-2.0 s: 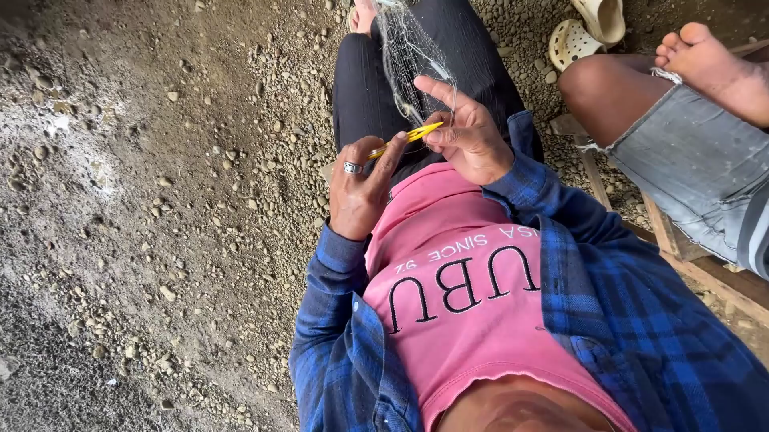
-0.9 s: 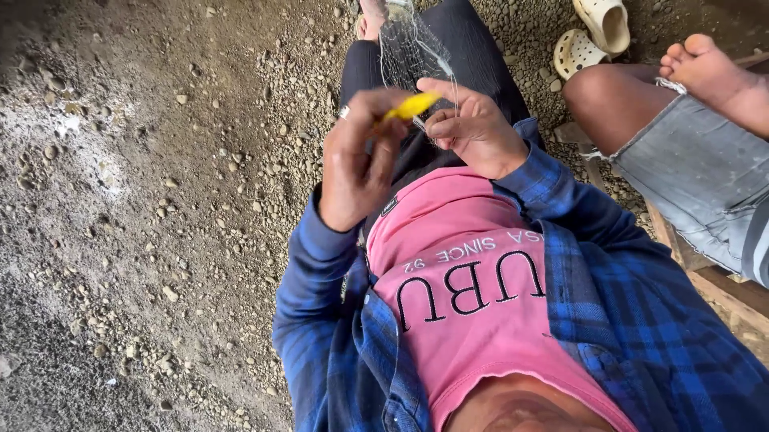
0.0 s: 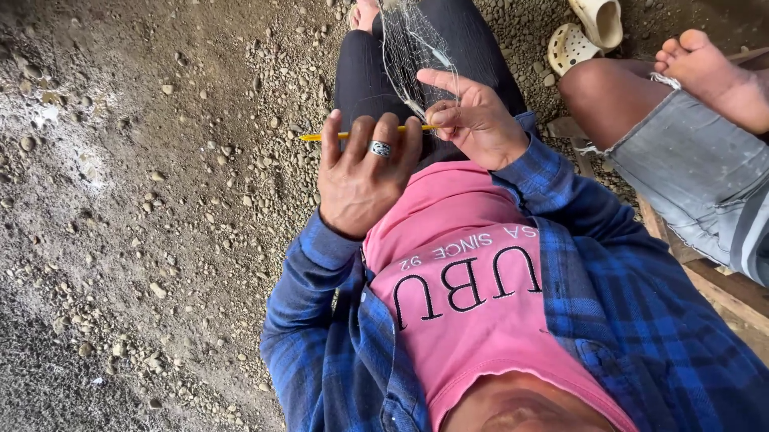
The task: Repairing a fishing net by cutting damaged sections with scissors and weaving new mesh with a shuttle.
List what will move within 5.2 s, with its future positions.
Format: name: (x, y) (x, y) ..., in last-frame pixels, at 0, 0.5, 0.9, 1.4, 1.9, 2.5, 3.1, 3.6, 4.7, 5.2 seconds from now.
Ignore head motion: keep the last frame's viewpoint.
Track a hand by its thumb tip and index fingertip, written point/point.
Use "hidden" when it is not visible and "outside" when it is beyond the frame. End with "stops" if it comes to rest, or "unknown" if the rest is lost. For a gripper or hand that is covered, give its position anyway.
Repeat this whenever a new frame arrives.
yellow netting shuttle: (368, 133) (417, 178) (326, 246) (414, 199) (423, 214) (375, 119) (368, 121) (398, 137) (403, 199) (412, 196)
white mesh fishing net: (416, 56) (411, 59) (417, 57) (417, 59) (416, 58) (430, 57) (429, 58) (414, 64) (435, 53) (427, 58)
left hand: (403, 139)/(410, 114) (439, 192)/(466, 174) (340, 239)/(334, 238) (425, 203)/(440, 172) (429, 223)/(453, 192) (394, 132)/(413, 101) (388, 133)/(407, 105) (421, 149)/(434, 138) (412, 203)/(422, 180) (429, 199)/(447, 180)
right hand: (439, 120)/(423, 74) (431, 130)/(412, 81) (433, 126)/(420, 72) (426, 134)/(423, 73) (434, 138)/(434, 71) (453, 112)/(450, 60) (450, 123)/(444, 68) (446, 132)/(433, 78) (445, 123)/(443, 62) (436, 134)/(437, 72)

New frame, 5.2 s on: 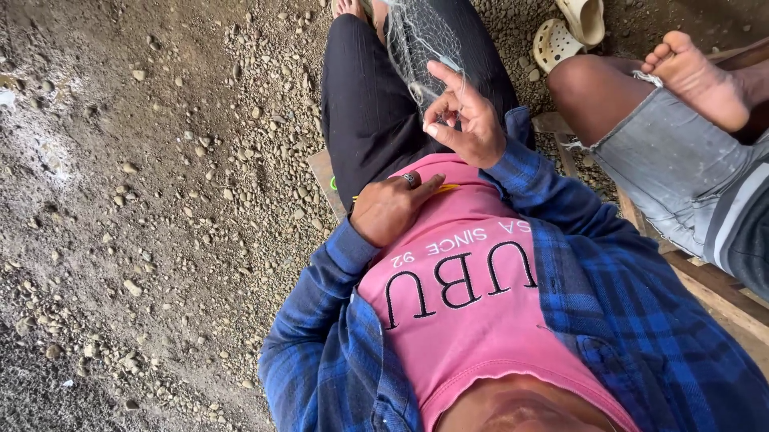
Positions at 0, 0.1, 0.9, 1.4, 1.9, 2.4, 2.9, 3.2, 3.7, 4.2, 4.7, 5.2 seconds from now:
yellow netting shuttle: (406, 192) (406, 191) (405, 139) (420, 147) (431, 115) (412, 127) (430, 163) (385, 241) (423, 189) (395, 157) (381, 109) (410, 67)
white mesh fishing net: (423, 50) (418, 52) (428, 48) (430, 52) (428, 37) (426, 43) (417, 47) (429, 36) (431, 43) (447, 39) (463, 38) (462, 37)
left hand: (423, 196)/(442, 176) (423, 196)/(443, 174) (409, 145)/(414, 124) (425, 151)/(430, 130) (441, 114)/(439, 94) (416, 134)/(430, 116) (447, 175)/(484, 154) (401, 236)/(414, 243) (435, 194)/(450, 170) (406, 162)/(418, 138) (393, 113)/(412, 89) (428, 81)/(445, 69)
right hand: (431, 129)/(433, 65) (432, 134)/(435, 66) (460, 98)/(465, 49) (466, 103)/(468, 54) (442, 113)/(449, 70) (440, 114)/(440, 66) (465, 115)/(429, 64) (454, 105)/(441, 51) (438, 118)/(438, 64) (467, 94)/(463, 83) (500, 75)/(495, 76) (499, 76)/(491, 77)

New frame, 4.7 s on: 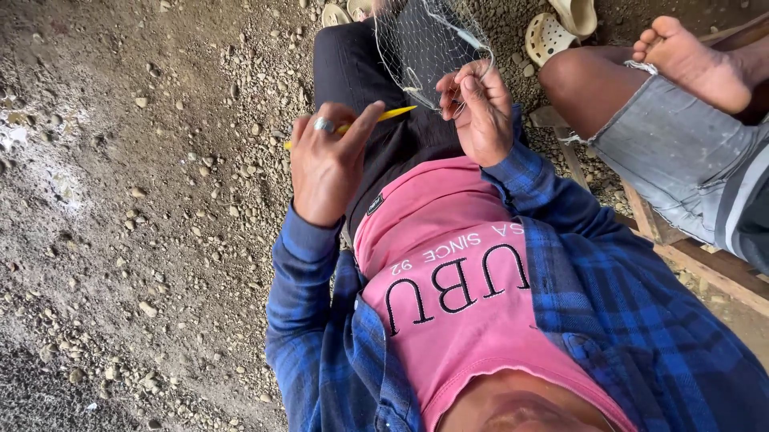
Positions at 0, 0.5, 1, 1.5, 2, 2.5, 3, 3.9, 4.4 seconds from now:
yellow netting shuttle: (351, 126) (375, 83) (382, 100) (476, 166) (567, 243) (580, 245) (561, 232) (581, 254) (586, 262)
white mesh fishing net: (425, 50) (425, 49) (417, 54) (410, 51) (410, 52) (409, 51) (423, 45) (425, 58) (413, 60)
left hand: (364, 128)/(378, 105) (394, 95)/(409, 82) (398, 115)/(420, 105) (481, 189)/(497, 175) (567, 255)/(593, 247) (580, 253)/(610, 246) (562, 239)/(589, 227) (583, 265)/(612, 255) (588, 271)/(624, 266)
right hand: (465, 81)/(462, 82) (465, 83)/(458, 83) (452, 92)/(446, 91) (452, 79)/(450, 79) (456, 89)/(454, 69) (440, 115)/(448, 77) (464, 91)/(468, 83) (460, 106)/(460, 92) (435, 132)/(451, 100)

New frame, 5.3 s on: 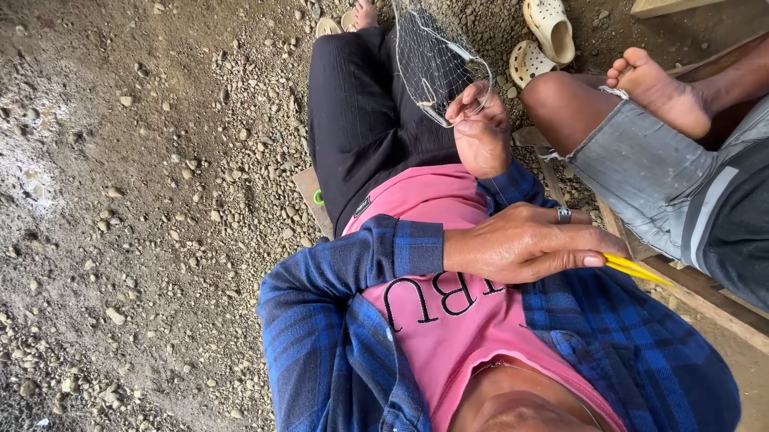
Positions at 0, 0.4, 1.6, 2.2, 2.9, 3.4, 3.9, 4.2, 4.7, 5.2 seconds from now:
yellow netting shuttle: (585, 252) (574, 233) (427, 134) (406, 128) (434, 175) (375, 203) (408, 213) (421, 214) (413, 152) (385, 106)
white mesh fishing net: (435, 66) (437, 68) (439, 55) (441, 49) (423, 58) (441, 52) (421, 61) (431, 57) (443, 53) (443, 57)
left hand: (586, 264)/(613, 252) (577, 239)/(602, 227) (426, 145)/(444, 118) (421, 124)/(427, 109) (458, 195)/(473, 178) (393, 204)/(405, 192) (426, 218)/(436, 191) (435, 219)/(455, 195) (437, 148)/(445, 119) (406, 120)/(428, 96)
right hand: (463, 128)/(468, 98) (457, 129)/(464, 98) (452, 135)/(461, 69) (444, 121)/(449, 61) (441, 134)/(432, 79) (443, 118)/(449, 57) (431, 135)/(435, 77) (440, 127)/(448, 70) (454, 112)/(474, 59) (461, 114)/(473, 64)

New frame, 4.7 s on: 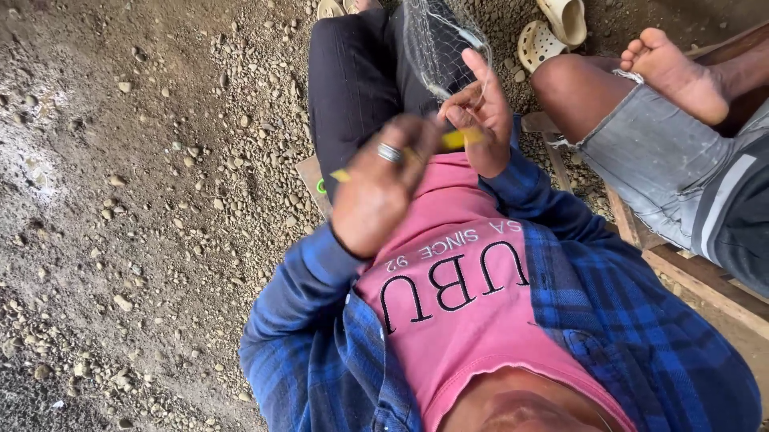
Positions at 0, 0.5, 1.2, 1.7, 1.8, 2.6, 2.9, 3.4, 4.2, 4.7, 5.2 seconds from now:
yellow netting shuttle: (406, 156) (377, 108) (405, 118) (393, 205) (395, 202) (397, 134) (411, 133) (410, 134) (409, 119) (414, 99) (397, 121)
white mesh fishing net: (437, 48) (437, 53) (404, 60) (431, 49) (429, 49) (439, 53) (434, 51) (455, 47) (439, 46) (425, 31) (414, 41)
left hand: (431, 151)/(437, 121) (399, 121)/(421, 96) (440, 158)/(453, 145) (398, 194)/(399, 164) (404, 191)/(407, 162) (399, 140)/(403, 116) (409, 142)/(418, 121) (413, 139)/(419, 116) (417, 127)/(426, 104) (427, 96)/(426, 71) (409, 118)/(421, 101)
right hand: (450, 110)/(470, 54) (457, 112)/(468, 58) (434, 129)/(424, 77) (445, 118)/(444, 56) (441, 121)/(443, 58) (457, 98)/(469, 52) (464, 97)/(469, 53) (467, 100)/(484, 58) (455, 96)/(470, 62) (434, 96)/(446, 68) (435, 92)/(444, 38)

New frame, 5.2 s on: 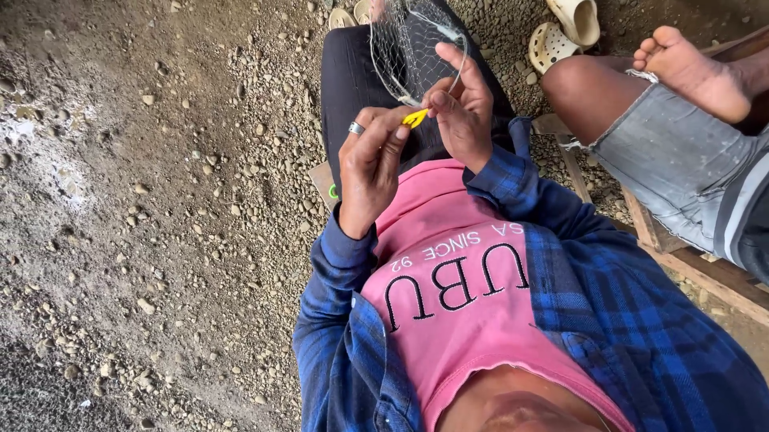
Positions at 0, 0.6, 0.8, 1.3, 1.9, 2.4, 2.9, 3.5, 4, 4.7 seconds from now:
yellow netting shuttle: (394, 130) (366, 116) (369, 113) (380, 126) (421, 198) (365, 153) (368, 151) (444, 185) (449, 182) (489, 174)
white mesh fishing net: (413, 50) (409, 51) (413, 52) (412, 52) (416, 51) (426, 47) (423, 47) (426, 52) (426, 54) (437, 46)
left hand: (405, 127)/(416, 111) (394, 122)/(415, 96) (400, 131)/(423, 98) (415, 142)/(427, 124) (460, 223)/(465, 210) (392, 156)/(396, 144) (391, 151)/(389, 141) (468, 190)/(473, 183) (467, 189)/(473, 186) (512, 180)/(525, 160)
right hand: (434, 99)/(444, 47) (452, 119)/(428, 58) (448, 122)/(429, 58) (454, 138)/(429, 60) (439, 118)/(429, 62) (442, 114)/(435, 60) (444, 110)/(434, 56) (441, 106)/(436, 56) (431, 108)/(440, 55) (436, 100)/(451, 46)

